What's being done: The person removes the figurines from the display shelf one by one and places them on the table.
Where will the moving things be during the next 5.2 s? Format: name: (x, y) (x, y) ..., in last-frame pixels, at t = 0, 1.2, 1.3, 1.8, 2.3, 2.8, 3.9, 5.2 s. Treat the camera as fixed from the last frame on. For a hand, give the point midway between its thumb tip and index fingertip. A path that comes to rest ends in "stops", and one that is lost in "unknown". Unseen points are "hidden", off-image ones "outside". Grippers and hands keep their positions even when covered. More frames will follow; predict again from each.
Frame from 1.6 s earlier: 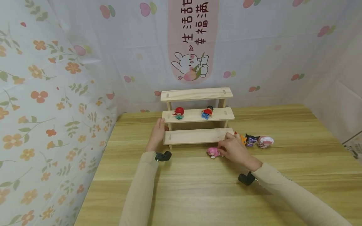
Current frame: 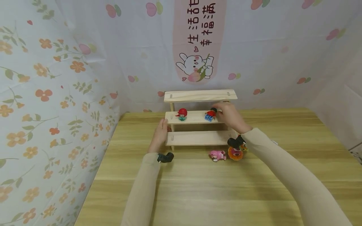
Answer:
black-haired figurine in red and blue: (210, 114) (206, 114) (205, 115) (205, 114) (208, 114) (208, 114) (204, 123) (202, 152)
right hand: (217, 109) (209, 109) (208, 110) (207, 110) (208, 109) (208, 107) (205, 118) (203, 149)

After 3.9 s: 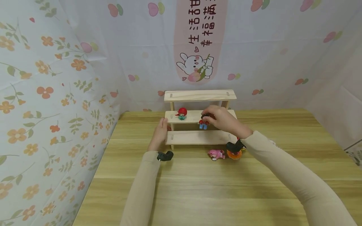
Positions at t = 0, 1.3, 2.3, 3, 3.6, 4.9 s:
black-haired figurine in red and blue: (204, 122) (202, 151) stops
right hand: (204, 118) (202, 148) (202, 149) (199, 131) (193, 114) (181, 114)

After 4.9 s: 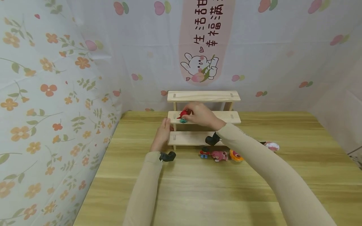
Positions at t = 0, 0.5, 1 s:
red-haired mermaid figurine: (184, 116) (184, 128) (187, 145)
right hand: (185, 115) (184, 127) (187, 145)

